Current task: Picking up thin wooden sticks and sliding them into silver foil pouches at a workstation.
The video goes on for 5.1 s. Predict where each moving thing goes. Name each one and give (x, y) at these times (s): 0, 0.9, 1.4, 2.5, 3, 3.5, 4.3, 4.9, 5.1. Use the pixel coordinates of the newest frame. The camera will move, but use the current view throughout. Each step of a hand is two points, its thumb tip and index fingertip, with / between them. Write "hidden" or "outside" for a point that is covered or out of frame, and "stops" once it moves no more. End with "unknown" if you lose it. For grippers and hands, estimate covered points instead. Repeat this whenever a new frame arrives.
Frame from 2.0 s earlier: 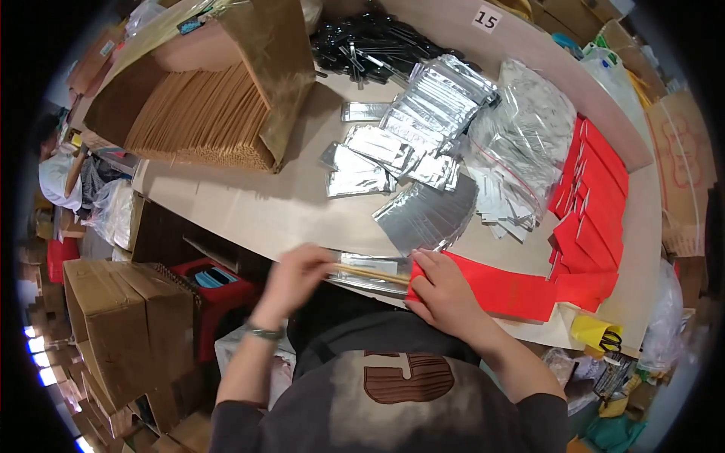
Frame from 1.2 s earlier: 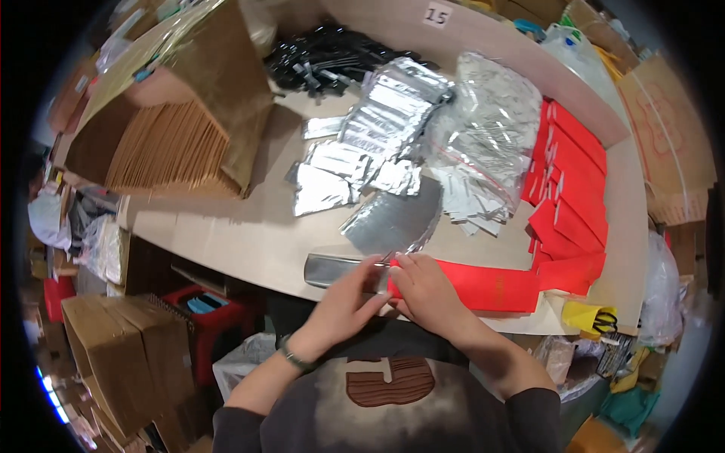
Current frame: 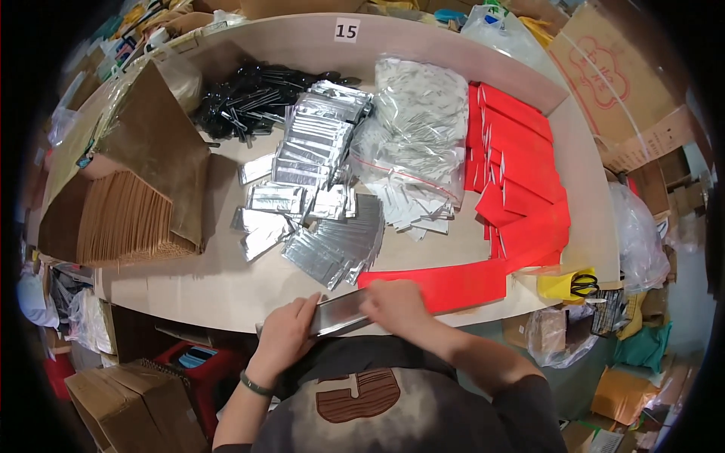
metal guide scoop: (338, 314) (300, 315) (300, 315) (300, 315) (289, 298) (379, 290) (323, 310) (304, 314) (304, 314)
pair of wooden chopsticks: hidden hidden (149, 240) (295, 318) hidden hidden hidden hidden hidden
red paper sleeve: (442, 287) (400, 307) (400, 307) (395, 303) (435, 295) (466, 296) hidden hidden hidden
silver foil packet: hidden hidden (270, 190) (310, 312) hidden hidden hidden hidden hidden
silver foil packet: hidden hidden hidden (304, 230) (304, 230) (304, 230) (304, 230) (292, 238) (285, 273)
left hand: (321, 333)/(319, 296) (154, 223)/(156, 215) (169, 287)/(170, 280) (254, 324)/(250, 326) (332, 317)/(319, 289) (362, 332)/(358, 303) (322, 325)/(316, 289) (159, 225)/(159, 221) (138, 225)/(136, 220)
right hand: (368, 300)/(378, 301) (399, 209)/(396, 205) (292, 213)/(292, 205) (356, 324)/(358, 307) (345, 314)/(333, 293) (402, 318)/(400, 288) (350, 290)/(362, 287) (310, 240)/(304, 231) (304, 278)/(301, 269)

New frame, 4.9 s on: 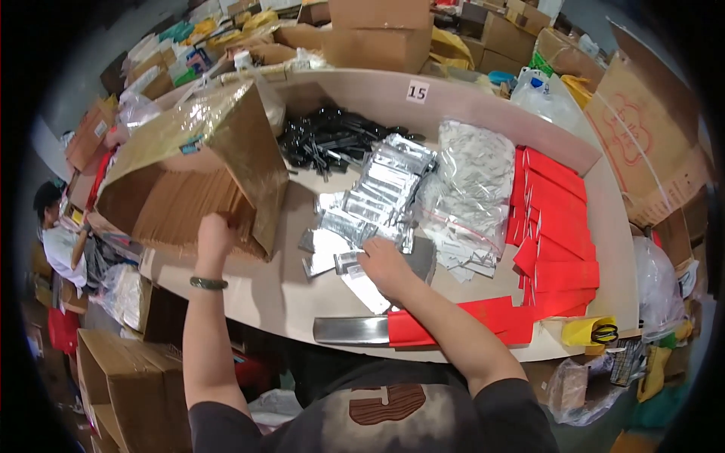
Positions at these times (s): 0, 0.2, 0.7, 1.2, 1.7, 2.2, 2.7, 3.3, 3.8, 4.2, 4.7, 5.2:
metal guide scoop: (352, 330) (352, 330) (352, 330) (367, 325) (422, 318) (361, 329) (344, 319) (344, 319) (344, 319) (369, 315) (451, 344) (381, 334)
pair of wooden chopsticks: hidden hidden hidden hidden hidden hidden hidden (197, 196) (373, 328) hidden hidden hidden
red paper sleeve: (459, 322) (459, 322) (454, 325) (475, 318) (487, 323) hidden hidden hidden hidden hidden hidden hidden
red paper sleeve: hidden hidden hidden hidden hidden (459, 311) (447, 318) (447, 318) (449, 321) (471, 315) (482, 319) hidden
silver foil packet: (353, 262) (344, 289) (360, 325) hidden hidden hidden hidden hidden hidden hidden hidden hidden
silver foil packet: hidden hidden hidden hidden hidden hidden hidden (342, 320) (369, 324) hidden hidden hidden
left hand: (230, 224)/(230, 221) (209, 218)/(208, 213) (350, 330)/(347, 324) (356, 338)/(354, 311) (393, 354)/(389, 335) (364, 345)/(373, 313) (224, 228)/(218, 217) (210, 246)/(215, 248) (355, 330)/(355, 320) (363, 340)/(364, 308) (414, 367)/(422, 337) (353, 353)/(360, 318)
right hand: (369, 266)/(365, 258) (359, 297)/(359, 289) (383, 348)/(384, 328) (411, 338)/(404, 323) (418, 334)/(435, 325) (382, 329)/(388, 325) (420, 254)/(418, 252) (351, 310)/(345, 300) (386, 349)/(387, 327) (387, 340)/(383, 324) (420, 345)/(422, 319) (406, 327)/(415, 326)

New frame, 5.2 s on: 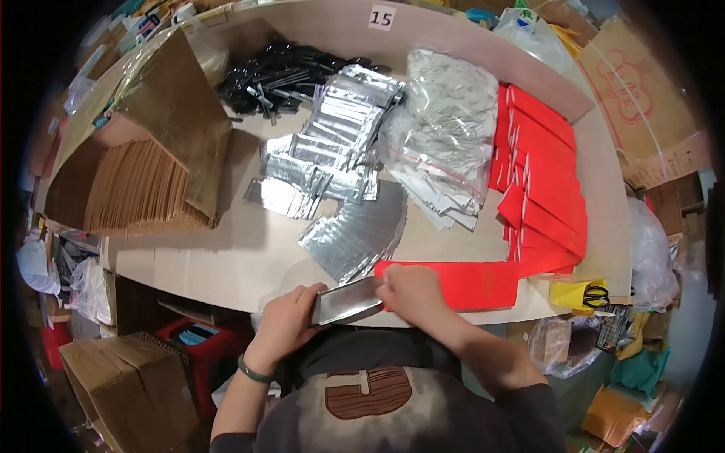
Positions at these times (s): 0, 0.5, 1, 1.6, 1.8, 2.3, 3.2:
metal guide scoop: (347, 302) (318, 298) (318, 298) (318, 298) (318, 298) (299, 279) (351, 281)
pair of wooden chopsticks: hidden hidden hidden (139, 210) (296, 305) hidden hidden
red paper sleeve: (455, 284) (425, 285) (425, 285) (425, 285) (422, 284) (438, 292) hidden
silver foil packet: hidden hidden (268, 195) (302, 295) (313, 297) hidden hidden
left hand: (319, 325)/(322, 285) (297, 273)/(282, 232) (179, 189)/(180, 186) (171, 263)/(179, 264) (244, 314)/(246, 311) (350, 309)/(336, 273) (328, 313)/(318, 286)
right hand: (375, 291)/(386, 289) (443, 207)/(446, 203) (284, 217)/(288, 213) (321, 285)/(319, 276) (353, 311)/(354, 297) (354, 306)/(352, 282) (387, 296)/(404, 289)

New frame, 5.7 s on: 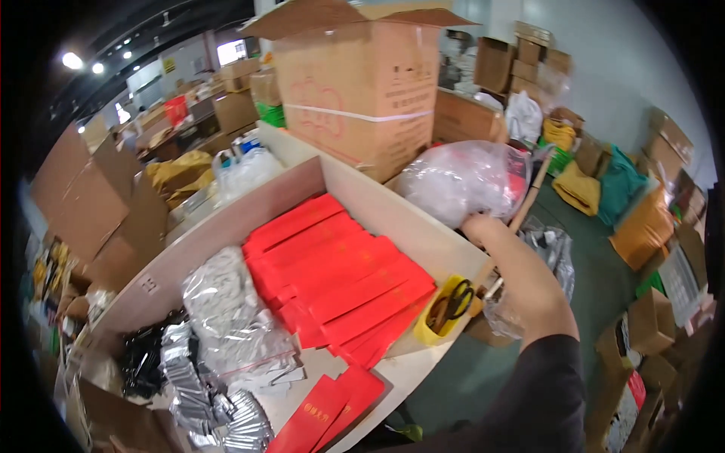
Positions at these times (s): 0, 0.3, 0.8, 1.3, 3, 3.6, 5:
smartphone with bead strap: hidden (470, 220) (454, 205) (208, 428) (190, 440) stops
pair of wooden chopsticks: hidden (160, 450) outside outside hidden hidden hidden
red paper sleeve: hidden hidden hidden hidden hidden (259, 444) outside
left hand: outside outside outside outside outside outside outside/(214, 447)
right hand: (470, 240)/(465, 230) (487, 237)/(479, 209) (499, 223)/(478, 167) (212, 413)/(187, 422) outside/(287, 440) outside (298, 373)/(288, 364)

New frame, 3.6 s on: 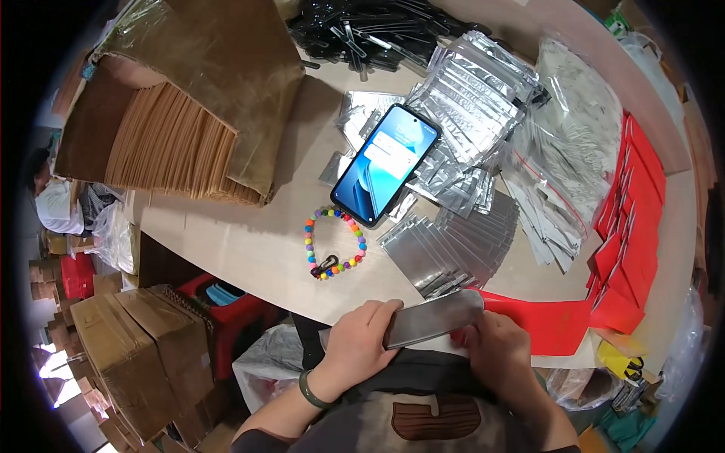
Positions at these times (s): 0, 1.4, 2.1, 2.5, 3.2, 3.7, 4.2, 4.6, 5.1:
metal guide scoop: (433, 318) (379, 388) (379, 388) (379, 388) (379, 388) (379, 388) (428, 341) (519, 386) (426, 318)
pair of wooden chopsticks: hidden hidden hidden (355, 245) (406, 236) (437, 312) hidden hidden hidden
red paper sleeve: (530, 324) (521, 366) (521, 366) (521, 366) (521, 366) (533, 356) (550, 357) (551, 349) hidden
silver foil packet: hidden hidden (437, 241) (440, 240) (407, 316) (429, 316) hidden hidden hidden
left hand: (394, 343)/(400, 305) (411, 250)/(394, 216) (184, 150)/(183, 137) (308, 283)/(311, 277) (347, 285)/(350, 285) (409, 315)/(402, 308) (403, 334)/(413, 296) (448, 382)/(463, 356) (387, 336)/(398, 298)
right hand: (463, 330)/(475, 330) (549, 249)/(555, 234) (453, 267)/(453, 261) (459, 259)/(461, 257) (451, 285)/(453, 269) (447, 338)/(459, 319) (455, 337)/(463, 326) (482, 344)/(489, 315) (466, 311)/(475, 312)

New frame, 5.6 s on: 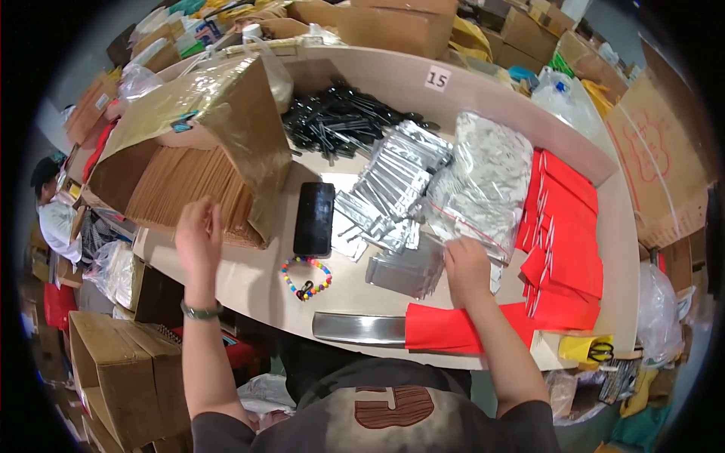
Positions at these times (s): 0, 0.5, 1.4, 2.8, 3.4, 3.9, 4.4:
metal guide scoop: (359, 328) (359, 328) (359, 328) (382, 343) (351, 333) stops
smartphone with bead strap: (314, 219) (314, 219) (314, 219) (314, 219) (316, 217) (696, 288) (655, 302)
silver foil packet: hidden (392, 283) (370, 321) hidden hidden hidden hidden
left hand: (225, 221)/(217, 210) (220, 229)/(218, 222) (358, 329)/(356, 317) (364, 359)/(365, 325) (329, 253)/(297, 218) (344, 266)/(352, 215) (360, 252)/(367, 199)
right hand: (438, 260)/(441, 256) (401, 301)/(401, 297) (398, 352)/(405, 333) (400, 332)/(408, 330) (383, 302)/(384, 295) (687, 276)/(680, 290) (649, 296)/(657, 305)

